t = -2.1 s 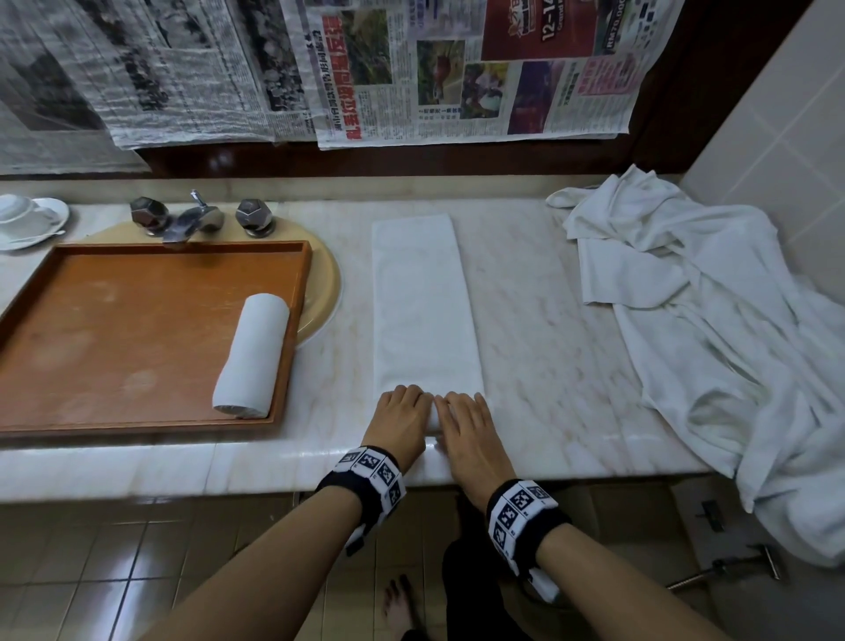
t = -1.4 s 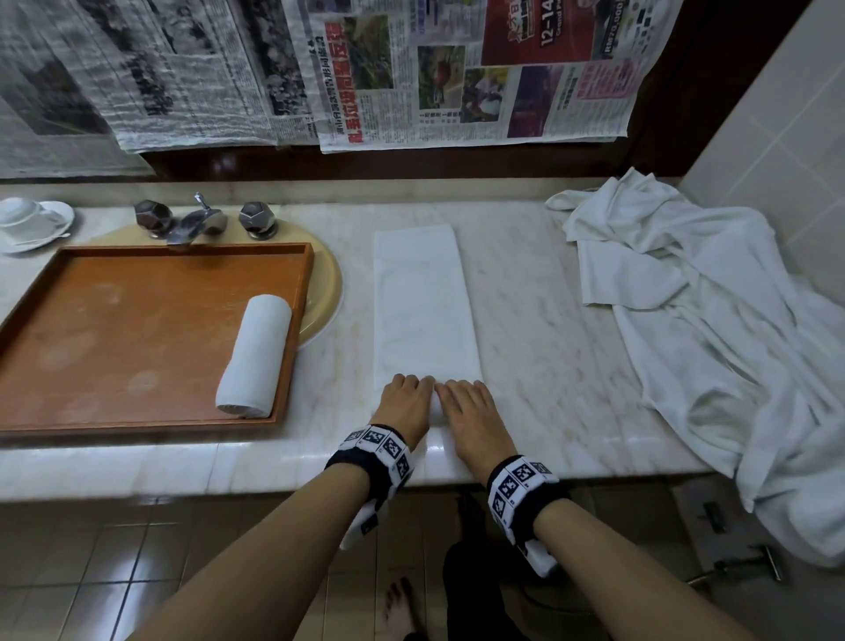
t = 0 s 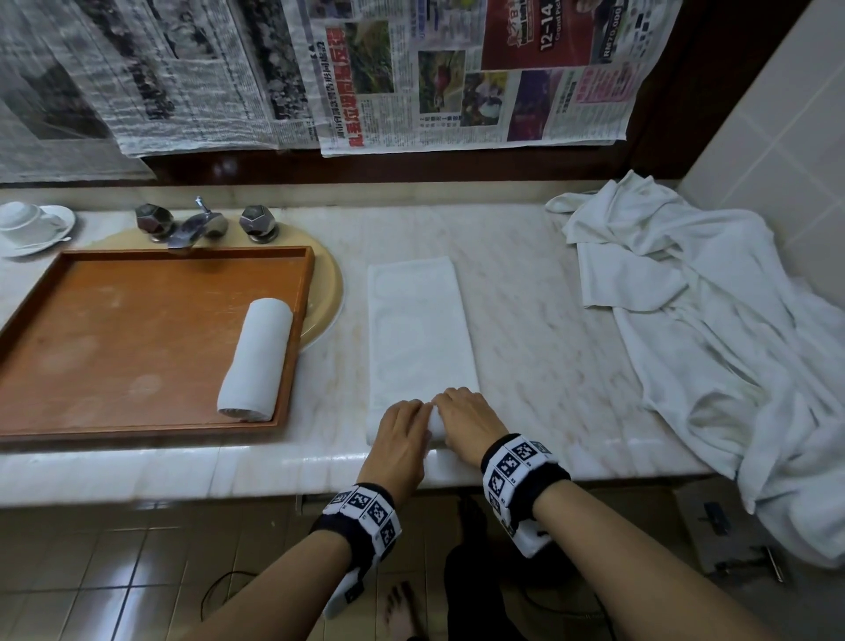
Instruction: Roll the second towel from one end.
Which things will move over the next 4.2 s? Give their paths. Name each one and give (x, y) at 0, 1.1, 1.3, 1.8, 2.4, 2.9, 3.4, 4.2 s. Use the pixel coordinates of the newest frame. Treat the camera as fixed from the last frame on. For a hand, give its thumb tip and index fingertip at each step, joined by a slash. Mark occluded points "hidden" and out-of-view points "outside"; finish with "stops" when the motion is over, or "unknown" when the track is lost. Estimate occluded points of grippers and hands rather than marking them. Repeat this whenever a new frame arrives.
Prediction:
white hand towel: (420, 354) (421, 353) (420, 358) (421, 369) (424, 372) (429, 371) (430, 386) (433, 392)
left hand: (422, 434)/(426, 409) (419, 418)/(426, 395) (409, 434)/(423, 405) (411, 426)/(425, 410) (403, 440)/(414, 406) (416, 410)/(424, 398) (417, 415)/(424, 405) (423, 422)/(423, 383)
right hand: (446, 412)/(434, 398) (449, 412)/(431, 386) (450, 415)/(437, 396) (446, 429)/(434, 395) (440, 412)/(430, 386) (452, 425)/(435, 391) (453, 448)/(442, 406) (458, 422)/(445, 395)

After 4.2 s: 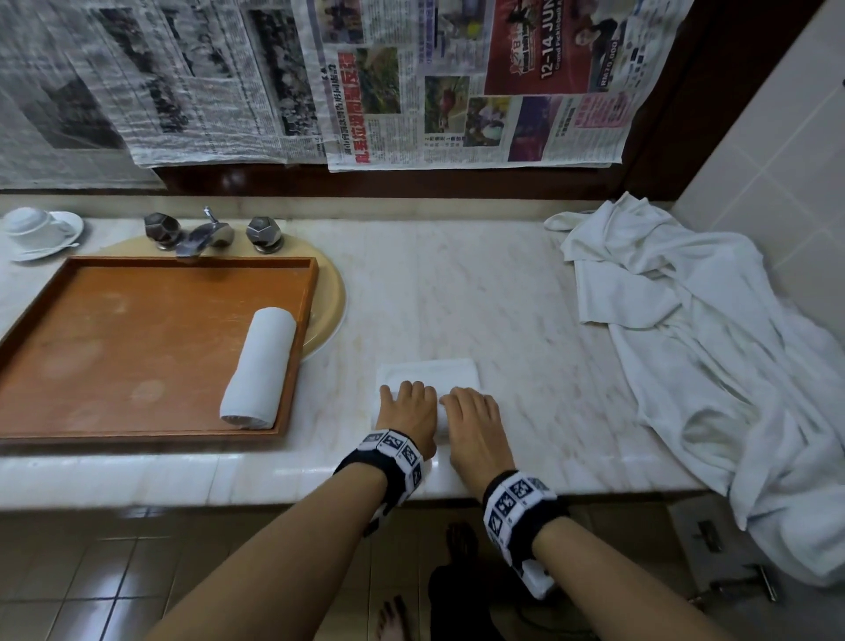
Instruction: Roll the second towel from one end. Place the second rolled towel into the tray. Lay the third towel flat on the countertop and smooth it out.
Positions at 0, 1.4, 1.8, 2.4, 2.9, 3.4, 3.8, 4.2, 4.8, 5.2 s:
white hand towel: (433, 403) (426, 361) (255, 306) (195, 361) (207, 362) (204, 366) (198, 360) (234, 324) stops
white hand towel with small label: hidden hidden hidden hidden hidden hidden hidden hidden (831, 390) (813, 189)
left hand: (422, 433)/(423, 394) (419, 390)/(415, 349) (287, 345)/(262, 319) (227, 347)/(209, 362) (232, 349)/(210, 372) (233, 352)/(210, 375) (240, 311)/(229, 310) (556, 271)/(564, 247) (840, 362)/outside outside
right hand: (457, 433)/(444, 406) (433, 390)/(442, 358) (284, 335)/(297, 274) (249, 353)/(284, 343) (243, 361)/(285, 334) (242, 360)/(280, 337) (272, 325)/(286, 333) (562, 285)/(570, 277) outside outside

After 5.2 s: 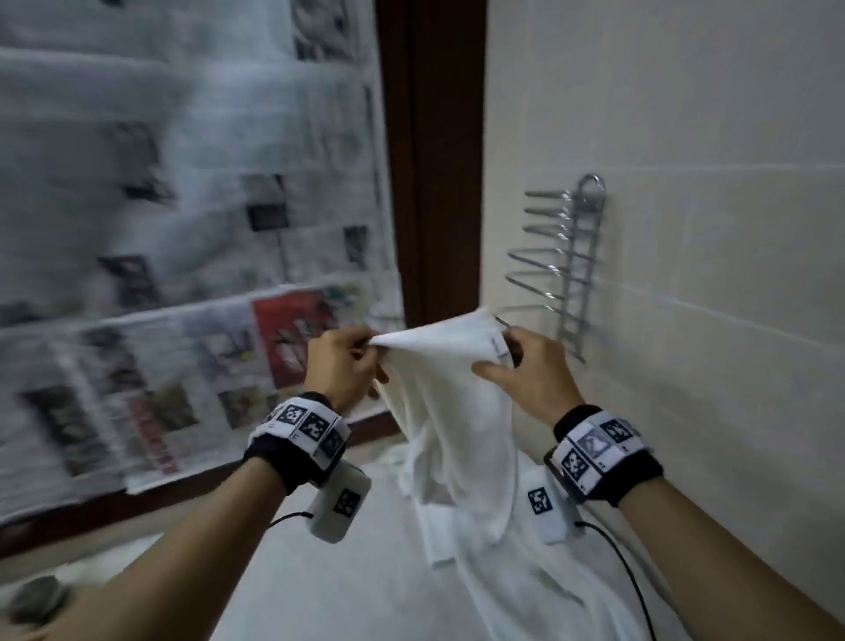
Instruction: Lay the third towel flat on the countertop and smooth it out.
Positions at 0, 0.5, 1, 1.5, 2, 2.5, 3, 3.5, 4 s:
white hand towel with small label: (462, 456) (231, 419) (125, 436) (86, 440) (226, 497) outside outside outside outside
left hand: (372, 349)/(388, 351) (85, 177)/(91, 181) outside outside outside (155, 511)/(168, 509) (251, 622)/(237, 595) outside outside
right hand: (471, 368)/(493, 362) (140, 194)/(158, 200) (215, 188)/(225, 183) (210, 9)/(208, 42) (285, 223)/(289, 233) (337, 455)/(341, 448) (316, 598)/(326, 559) outside/(378, 601) outside

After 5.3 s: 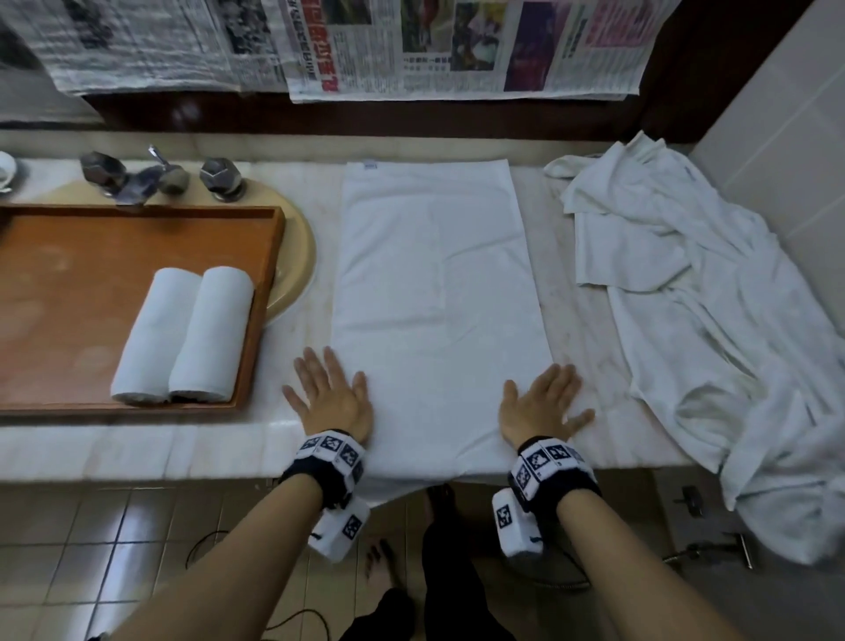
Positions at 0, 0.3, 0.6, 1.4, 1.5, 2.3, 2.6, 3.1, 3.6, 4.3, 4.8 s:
left hand: (360, 376)/(329, 350) (369, 350)/(345, 329) (435, 329)/(427, 305) (392, 295)/(372, 279) (423, 281)/(406, 265) (411, 231)/(388, 222) (379, 227)/(357, 219) (422, 180)/(404, 175) (444, 175)/(438, 169) (386, 187)/(378, 171) (380, 247)/(363, 227)
right hand: (512, 385)/(551, 365) (496, 360)/(526, 334) (448, 335)/(457, 302) (487, 311)/(511, 285) (465, 301)/(478, 268) (476, 246)/(505, 228) (494, 242)/(521, 226) (466, 207)/(479, 185) (446, 203)/(448, 178) (491, 197)/(506, 178) (502, 267)/(519, 242)

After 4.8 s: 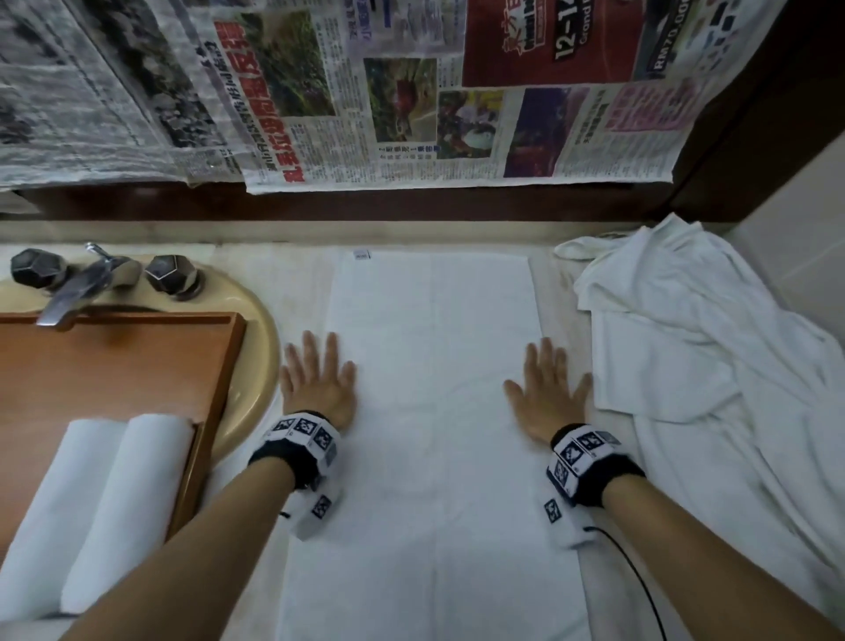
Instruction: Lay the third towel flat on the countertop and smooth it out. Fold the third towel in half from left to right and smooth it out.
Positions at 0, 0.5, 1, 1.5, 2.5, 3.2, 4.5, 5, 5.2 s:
white hand towel with small label: (434, 443) (434, 443) (434, 443) (434, 443) (434, 443) (441, 442) (395, 437) stops
left hand: (354, 364)/(336, 335) (384, 485)/(366, 440) (415, 601)/(413, 526) (379, 611)/(367, 540) (423, 384)/(415, 354) (375, 345)/(353, 313) (339, 367)/(345, 392) (321, 367)/(321, 383) (322, 358)/(321, 372)
right hand: (503, 384)/(524, 348) (465, 504)/(485, 450) (439, 599)/(445, 530) (469, 620)/(479, 555) (439, 381)/(437, 345) (523, 274)/(521, 254) (374, 240)/(376, 241) (381, 274)/(364, 259) (375, 268)/(368, 260)

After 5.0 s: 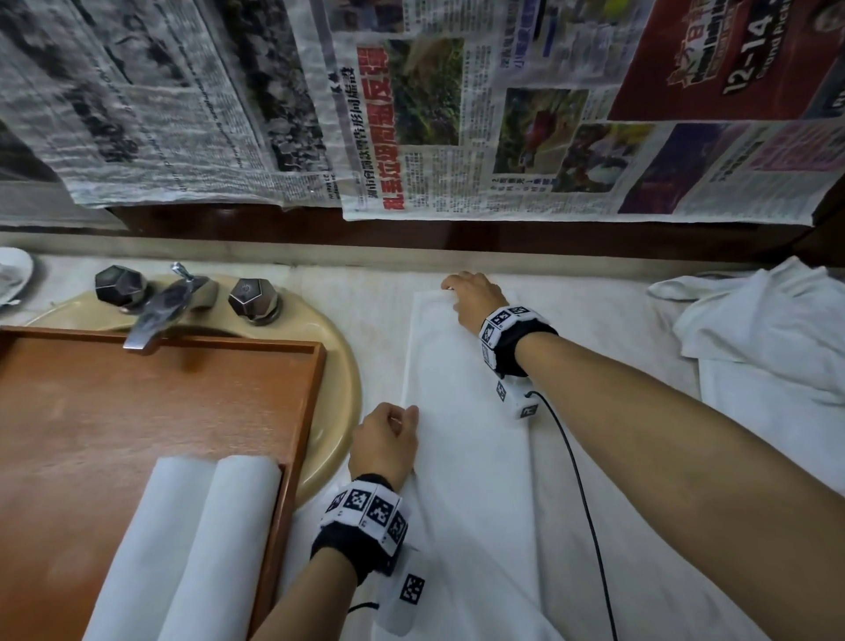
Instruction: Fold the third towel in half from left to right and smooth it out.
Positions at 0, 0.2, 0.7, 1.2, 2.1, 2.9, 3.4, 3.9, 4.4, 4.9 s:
white hand towel with small label: (469, 476) (469, 476) (468, 469) (462, 470) (470, 531) (471, 551) (472, 559) (467, 566) (462, 575) (463, 561)
left hand: (410, 405)/(409, 423) (408, 394)/(406, 409) (405, 401)/(407, 418) (408, 404)/(407, 418) outside/(544, 614) outside outside outside outside outside
right hand: (464, 304)/(445, 288) (457, 298)/(448, 289) (423, 389)/(402, 351) (449, 368)/(433, 331) (522, 567)/(515, 494) (538, 589)/(511, 546) outside/(520, 556) outside/(521, 560) outside/(520, 558) outside

